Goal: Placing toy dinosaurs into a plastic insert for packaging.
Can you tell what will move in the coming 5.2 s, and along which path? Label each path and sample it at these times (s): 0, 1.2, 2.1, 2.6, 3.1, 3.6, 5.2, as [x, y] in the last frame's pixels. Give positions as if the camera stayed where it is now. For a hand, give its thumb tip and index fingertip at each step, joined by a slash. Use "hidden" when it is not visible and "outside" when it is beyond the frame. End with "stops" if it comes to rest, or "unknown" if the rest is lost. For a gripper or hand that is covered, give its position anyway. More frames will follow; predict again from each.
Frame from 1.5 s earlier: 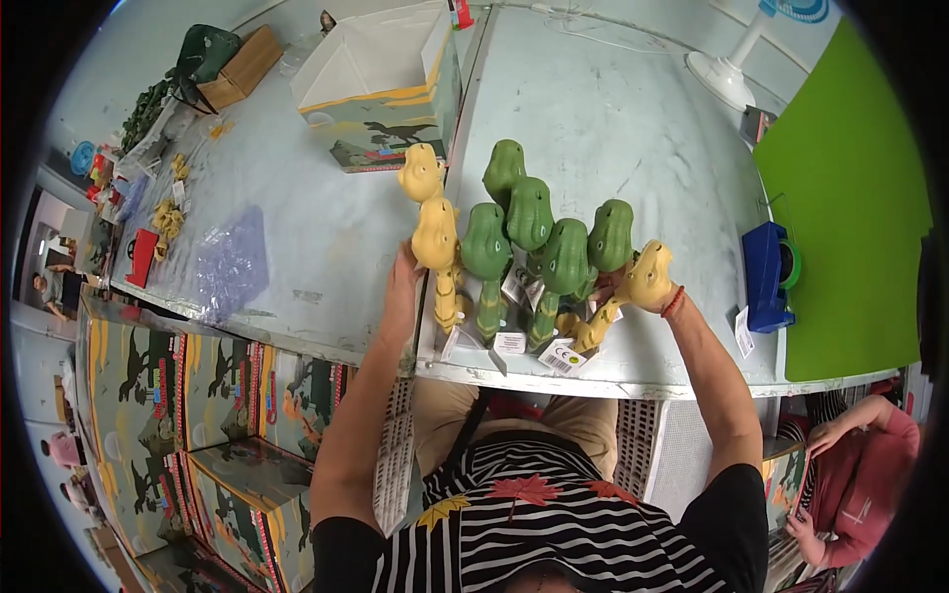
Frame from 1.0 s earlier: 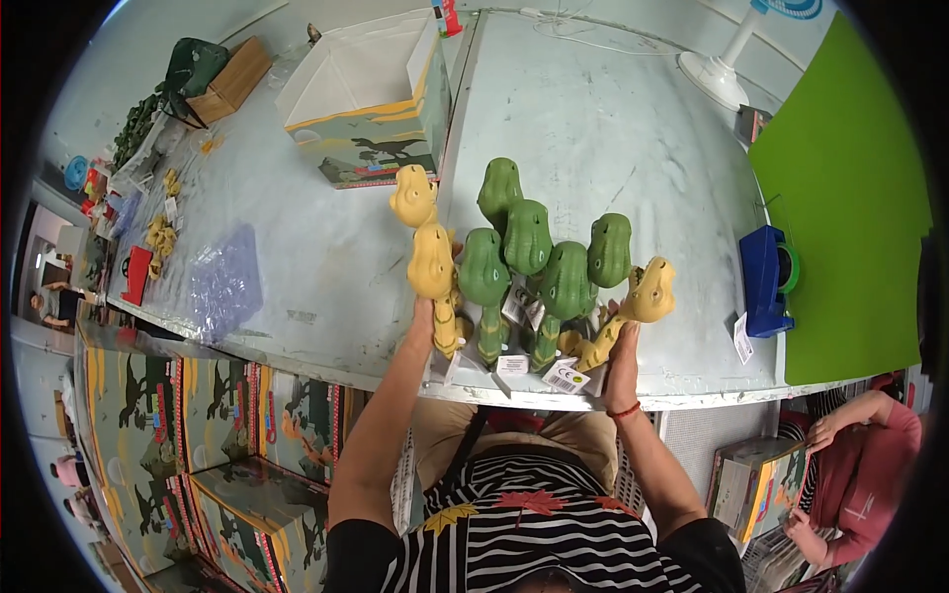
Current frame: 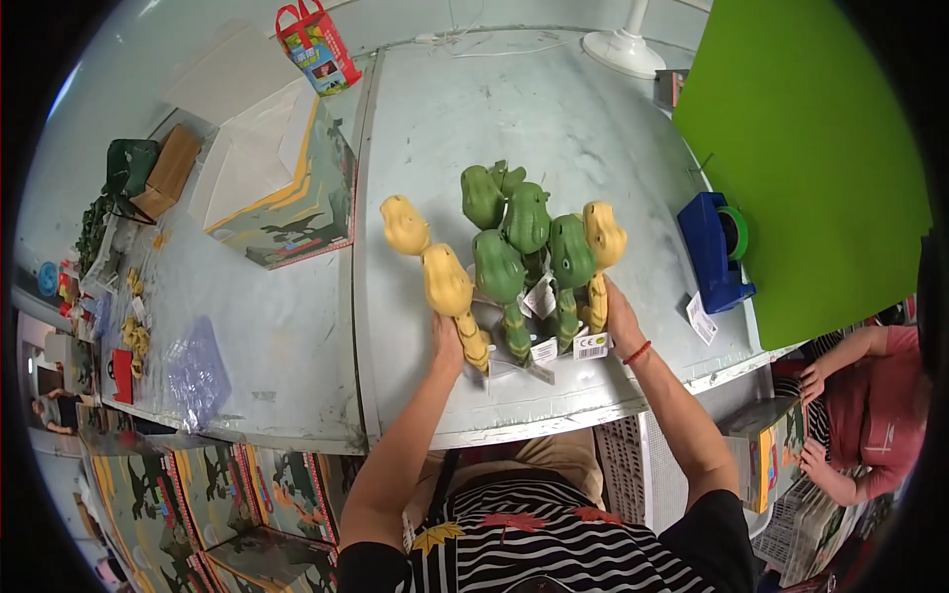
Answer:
clear plastic insert with toy dinosaurs: [526, 289] [536, 315] [614, 313] [604, 293] [591, 290] [598, 296] [589, 292]
green toy dinosaur: [507, 179] [507, 179] [507, 179] [507, 179] [507, 179] [494, 171] [552, 331]
green toy dinosaur: [528, 225] [522, 269] [608, 299] [615, 285] [603, 284] [603, 298] [588, 290]
left hand: [440, 304]/[456, 296] [516, 407]/[492, 380] [516, 327]/[507, 300] [537, 342]/[537, 323] [476, 291]/[478, 276] [468, 184]/[467, 172] [496, 350]/[502, 334]
right hand: [601, 279]/[579, 279] [629, 272]/[621, 263] [627, 365]/[633, 348] [642, 319]/[643, 307] [638, 308]/[646, 284] [633, 318]/[640, 290] [553, 354]/[567, 324]

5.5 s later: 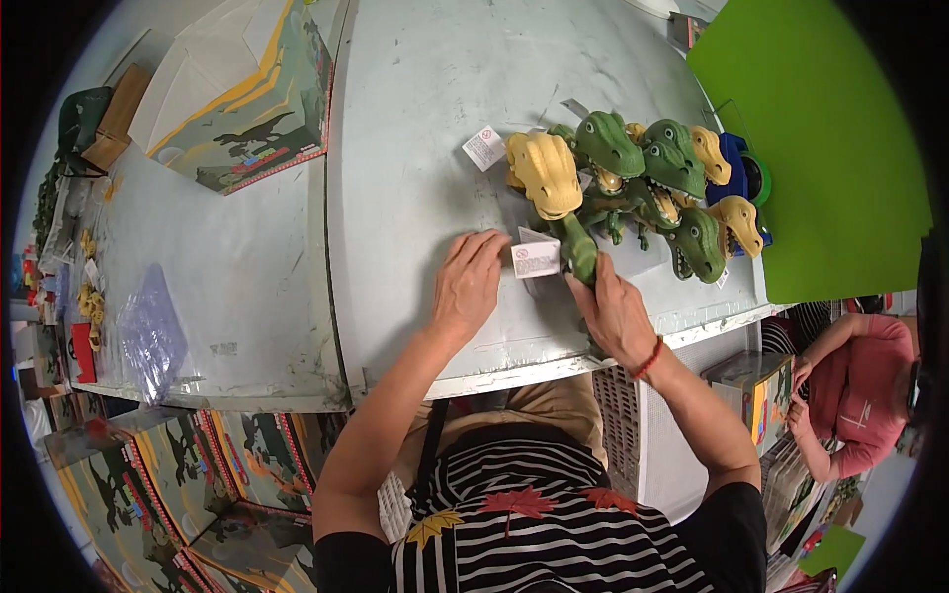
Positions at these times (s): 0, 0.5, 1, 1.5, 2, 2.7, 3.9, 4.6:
green toy dinosaur: [578, 255] [611, 337] [604, 337] [632, 317] [638, 341] [590, 258] [599, 256] [606, 271]
left hand: [496, 258]/[501, 237] [546, 225]/[535, 220] [554, 212]/[547, 217] [554, 234]/[546, 235] [561, 241]/[546, 226] [514, 266]/[519, 241] [617, 368]/[613, 297] [620, 388]/[624, 320]
right hand: [573, 285]/[594, 271] [605, 367]/[624, 348] [600, 367]/[616, 349] [624, 346]/[642, 332] [627, 370]/[640, 354] [572, 269]/[598, 260] [605, 308]/[616, 257] [619, 305]/[622, 262]

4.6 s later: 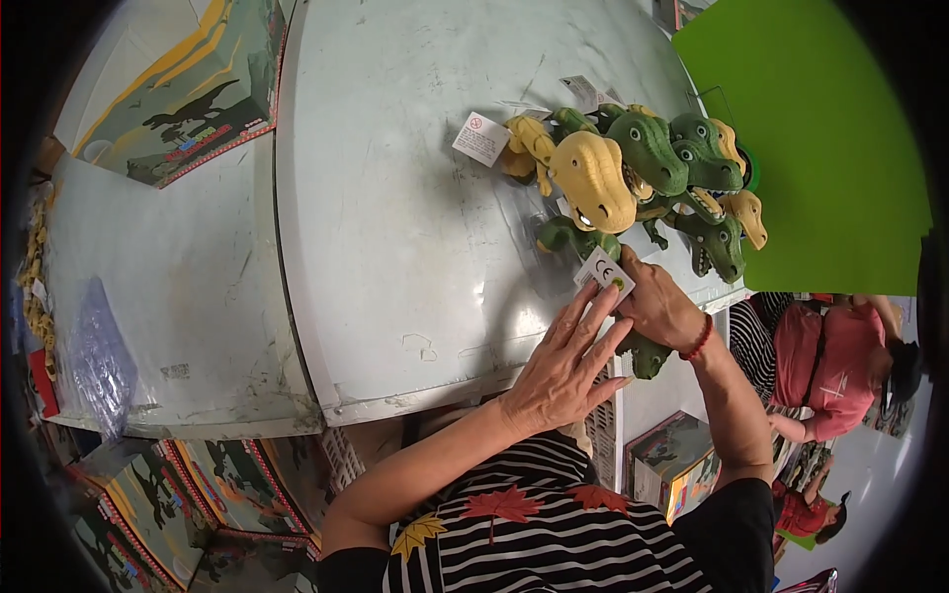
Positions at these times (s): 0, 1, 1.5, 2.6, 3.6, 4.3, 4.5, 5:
clear plastic insert with toy dinosaurs: [617, 205] [617, 205] [617, 205] [617, 205] [619, 215] [634, 221] [638, 220] [644, 227]
green toy dinosaur: [601, 259] [656, 304] [642, 297] [627, 280] [654, 284] stops
green toy dinosaur: [670, 200] [670, 200] [670, 200] [670, 200] [670, 200] [677, 236] [675, 239] [663, 319]
left hand: [619, 384]/[631, 319] [575, 325]/[556, 267] [571, 335]/[574, 301] [499, 292]/[495, 277] [542, 321]/[556, 297] [555, 276]/[568, 244] [555, 271]/[565, 246] [559, 315]/[568, 303]
right hand: [616, 298]/[618, 250] [608, 284]/[605, 277] [610, 299]/[592, 278] [567, 252]/[566, 256] [629, 304]/[662, 275] [597, 275]/[633, 240] [589, 277]/[629, 237] [602, 289]/[630, 240]

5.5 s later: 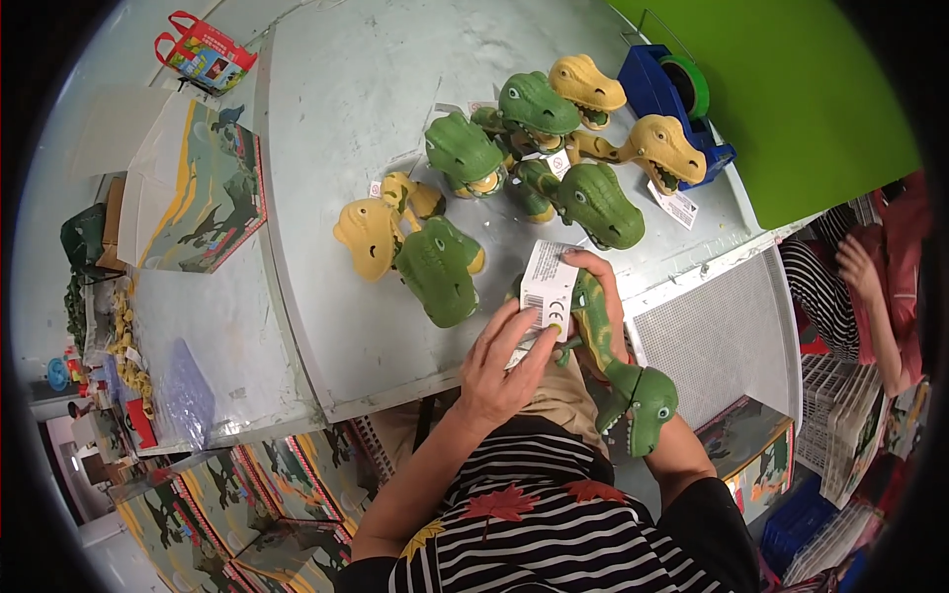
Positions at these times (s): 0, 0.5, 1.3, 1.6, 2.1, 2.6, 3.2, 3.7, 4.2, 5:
clear plastic insert with toy dinosaurs: [498, 208] [498, 208] [498, 208] [498, 208] [498, 208] [498, 208] [498, 208] [501, 222] [504, 223] [503, 231]
green toy dinosaur: [605, 348] [629, 348] [650, 383] [638, 381] [602, 317] [553, 290] [524, 276] [493, 289] [472, 276] [490, 279]
left hand: [536, 349]/[548, 329] [552, 345]/[562, 325] [586, 330]/[580, 303] [601, 332]/[603, 314] [508, 333]/[496, 299] [503, 309]/[503, 272] [498, 298]/[494, 276] [484, 325]/[477, 291] [490, 333]/[490, 314] [498, 348]/[498, 315]
right hand: [556, 299]/[563, 255] [569, 334]/[592, 273] [591, 387]/[606, 335] [591, 375]/[597, 345] [552, 296]/[559, 273] [519, 245]/[523, 220] [503, 256]/[488, 215] [491, 255]/[492, 211] [482, 248]/[483, 208] [484, 267]/[483, 230]

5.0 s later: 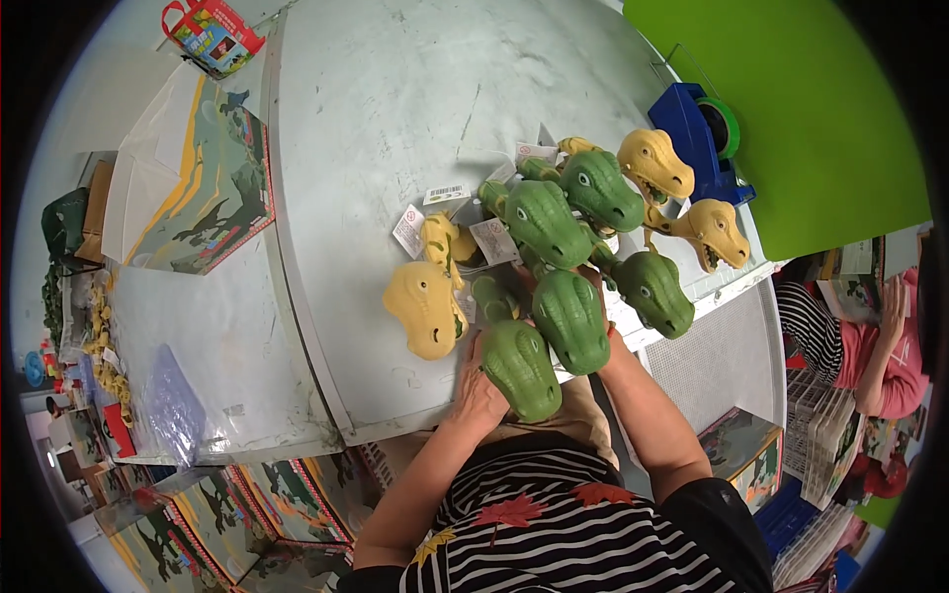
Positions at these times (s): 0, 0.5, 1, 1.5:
green toy dinosaur: [565, 308] [532, 306] [546, 314] [535, 311]

